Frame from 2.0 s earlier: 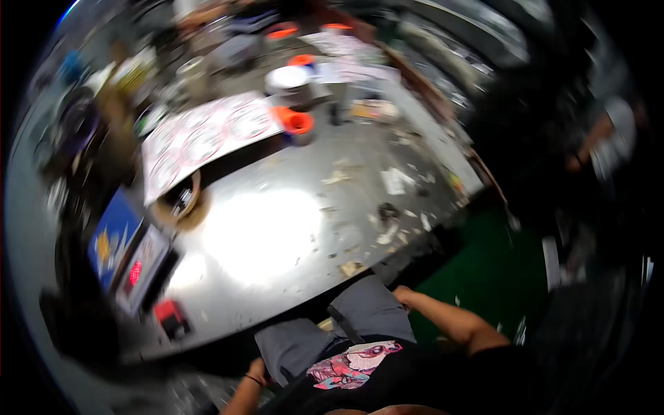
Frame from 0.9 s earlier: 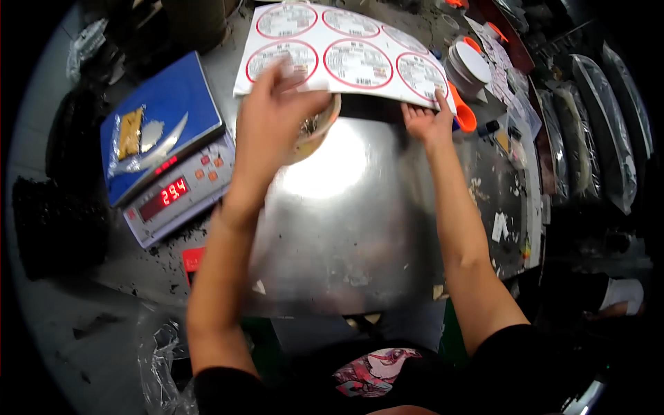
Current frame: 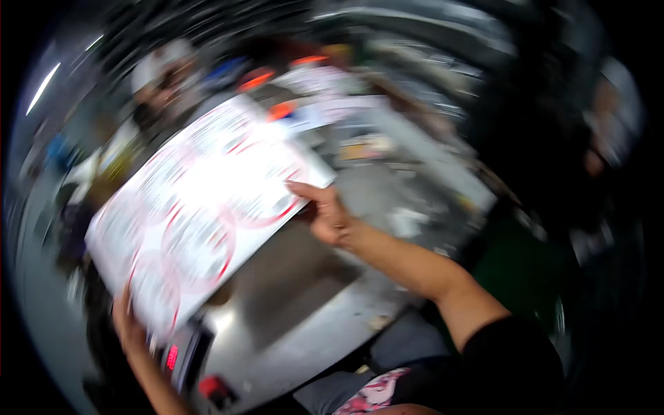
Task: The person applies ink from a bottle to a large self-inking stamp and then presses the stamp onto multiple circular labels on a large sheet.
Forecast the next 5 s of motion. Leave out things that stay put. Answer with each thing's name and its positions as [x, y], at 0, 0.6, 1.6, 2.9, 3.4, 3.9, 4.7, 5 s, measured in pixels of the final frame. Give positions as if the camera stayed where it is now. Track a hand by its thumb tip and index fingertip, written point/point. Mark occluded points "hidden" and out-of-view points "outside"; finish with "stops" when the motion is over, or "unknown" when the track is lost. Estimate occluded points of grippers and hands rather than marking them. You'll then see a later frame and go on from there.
white sheet of circular labels: [192, 207] [351, 323] [326, 310] [325, 302] stops
red and black self-inking stamp: [216, 391] [216, 391] [216, 391] [258, 335] [269, 337] [275, 298] [289, 299] [293, 303]
clear packet with yellow contents: [133, 343] [133, 343] [133, 343] [133, 343] [133, 343] [131, 345] [151, 328] [219, 320]
left hand: [140, 260]/[137, 251] [276, 367]/[262, 345] [287, 341]/[277, 341] [275, 347]/[237, 340] [290, 349]/[243, 337] [138, 345]/[125, 352] [152, 321]/[152, 318] [227, 315]/[220, 308]
right hand: [293, 184]/[283, 175] [382, 265]/[375, 256] [383, 247]/[383, 242] [259, 333]/[260, 321] [269, 335]/[267, 323] [278, 277]/[283, 281] [294, 287]/[301, 275] [247, 308]/[263, 321]

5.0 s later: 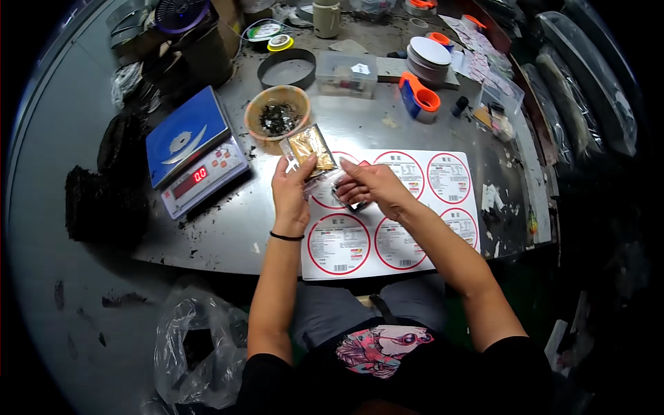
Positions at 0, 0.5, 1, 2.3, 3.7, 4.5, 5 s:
clear packet with yellow contents: [309, 154] [351, 157] [356, 175] [368, 59] hidden hidden hidden
small blue ink bottle: [461, 105] [461, 105] [461, 105] [461, 105] hidden [418, 139] [407, 127]
small black bottle cap: [456, 112] [456, 112] [456, 112] hidden hidden [415, 127] [401, 115]
left hand: [311, 157]/[304, 148] [356, 185]/[332, 155] [363, 208]/[344, 173] [331, 29]/[335, 38] [427, 198]/[438, 174] [424, 139]/[413, 123] [404, 127]/[400, 110]
right hand: [343, 162]/[341, 186] [370, 178]/[367, 182] [380, 192]/[378, 196] [389, 55]/[386, 58] [430, 197]/[422, 175] [410, 145]/[417, 127] [397, 132]/[406, 120]

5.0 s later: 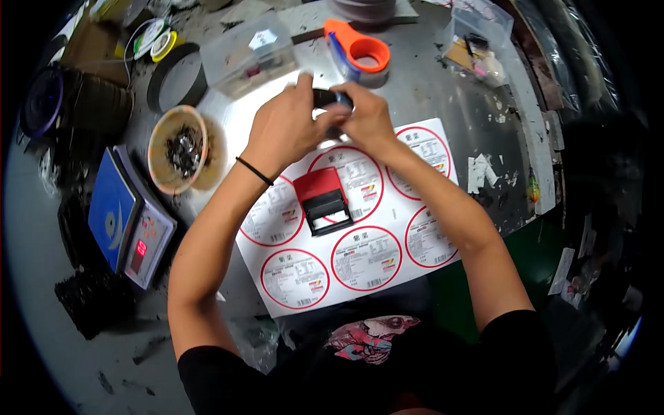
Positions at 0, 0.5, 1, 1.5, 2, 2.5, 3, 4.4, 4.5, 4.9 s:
red and black self-inking stamp: [323, 201] [323, 201] [328, 197] [301, 228] [297, 251] [279, 251] [268, 262] [272, 282] [252, 282] [242, 297]
small blue ink bottle: [340, 102] [357, 92] [401, 177] [369, 215] [353, 238] [348, 240] [337, 255] [304, 209] [317, 224] [279, 279]
small black bottle cap: [321, 99] [274, 107] [262, 116] stops
left hand: [330, 114]/[317, 90] [280, 112]/[272, 102] [339, 226]/[311, 164] [286, 226]/[303, 212] [282, 252]/[297, 239] [251, 251]/[278, 232] [224, 272]/[266, 235] [256, 300]/[284, 263] [216, 294]/[269, 263] [217, 314]/[249, 277]
right hand: [324, 119]/[334, 96] [333, 106]/[355, 84] [388, 198]/[394, 159] [364, 243]/[366, 205] [348, 271]/[342, 234] [347, 276]/[342, 237] [338, 291]/[331, 253] [297, 281]/[292, 228] [315, 291]/[304, 242] [275, 321]/[278, 286]

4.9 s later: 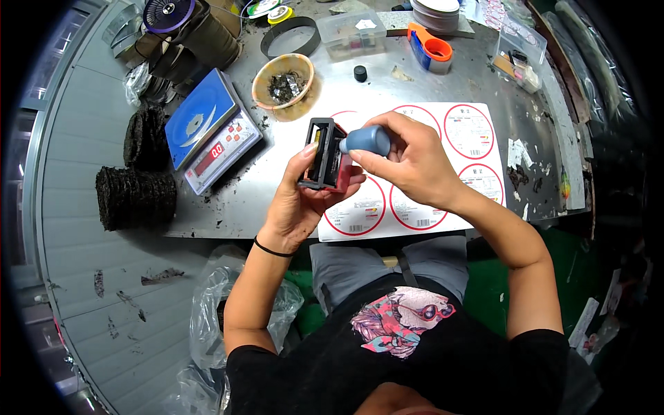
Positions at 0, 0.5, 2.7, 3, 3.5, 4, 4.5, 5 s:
red and black self-inking stamp: [327, 156] [330, 156] [331, 135] [336, 135] [337, 136] [334, 130] stops
small blue ink bottle: [366, 141] [361, 143] [377, 120] [378, 134] [382, 112] [374, 133] [380, 120] [382, 127]
left hand: [308, 145]/[338, 144] [308, 146]/[339, 143] [302, 119]/[344, 119] [307, 119]/[350, 123] [306, 114]/[354, 122] [303, 113]/[347, 115] stops
right hand: [358, 158]/[367, 140] [350, 155]/[360, 139] [363, 144]/[380, 125] [369, 142]/[384, 126] [371, 123]/[388, 102] [366, 145]/[384, 128] [372, 139]/[388, 121] [375, 150]/[387, 129]

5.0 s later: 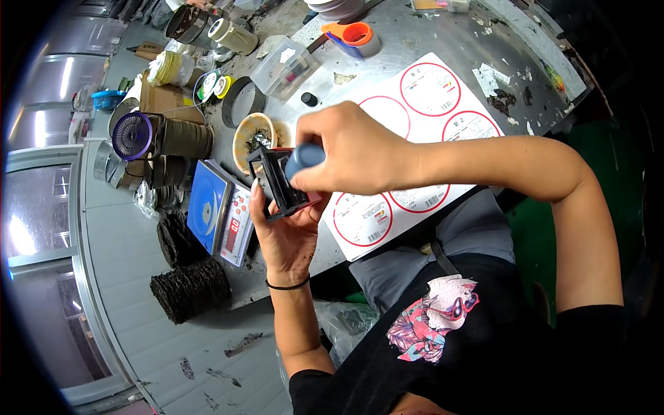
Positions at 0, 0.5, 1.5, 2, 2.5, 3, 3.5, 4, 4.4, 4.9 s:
red and black self-inking stamp: [282, 183] [274, 188] [280, 182] [278, 183] [283, 189] [348, 134] [322, 154] [351, 164] [314, 189] [293, 186]
small blue ink bottle: [305, 161] [299, 168] [306, 165] [307, 171] [325, 133] [360, 92] [358, 100] [338, 98] [312, 108] [309, 152]
left hand: [250, 185]/[289, 160] [241, 195]/[283, 167] [249, 189]/[284, 159] [248, 191]/[280, 160] [246, 197]/[300, 165] [381, 141]/[295, 127] [329, 161]/[317, 136] [358, 200]/[313, 153] [287, 188]/[327, 174] [252, 193]/[314, 171]
right hand: [307, 184]/[313, 157] [297, 188]/[308, 161] [305, 178]/[316, 158] [306, 186]/[316, 162] [333, 132]/[328, 127] [387, 108]/[362, 107] [378, 100]/[355, 107] [358, 95]/[338, 100] [321, 109]/[313, 109] [305, 163]/[317, 148]

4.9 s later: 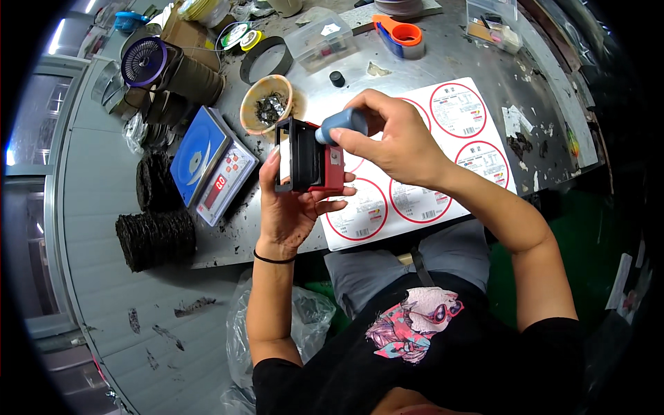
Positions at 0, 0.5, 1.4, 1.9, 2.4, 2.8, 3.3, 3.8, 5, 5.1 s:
red and black self-inking stamp: [309, 157] [307, 152] [301, 145] [304, 141] [306, 138] [307, 135] [308, 134] [308, 127] [375, 139] [375, 139]
small blue ink bottle: [342, 127] [334, 116] [338, 109] [338, 109] [336, 105] [333, 103] [337, 119] [380, 126] [372, 59] [378, 62]
small black bottle cap: [337, 79] [337, 79] [337, 79] [337, 79] [337, 79] [337, 79] [337, 79] [337, 79] [355, 46] [365, 44]
left hand: [265, 150]/[333, 148] [262, 146]/[330, 143] [251, 140]/[328, 136] [252, 137]/[326, 129] [253, 135]/[322, 125] [255, 131]/[324, 125] [257, 131]/[323, 124] [265, 127]/[317, 119] [359, 54]/[351, 53] [363, 58]/[356, 50]
right hand: [337, 136]/[350, 126] [325, 131]/[342, 118] [338, 101]/[343, 109] [332, 110]/[347, 114] [325, 111]/[345, 107] [320, 112]/[345, 107] [322, 133]/[350, 127] [393, 129]/[377, 111] [377, 69]/[375, 50] [379, 72]/[378, 53]

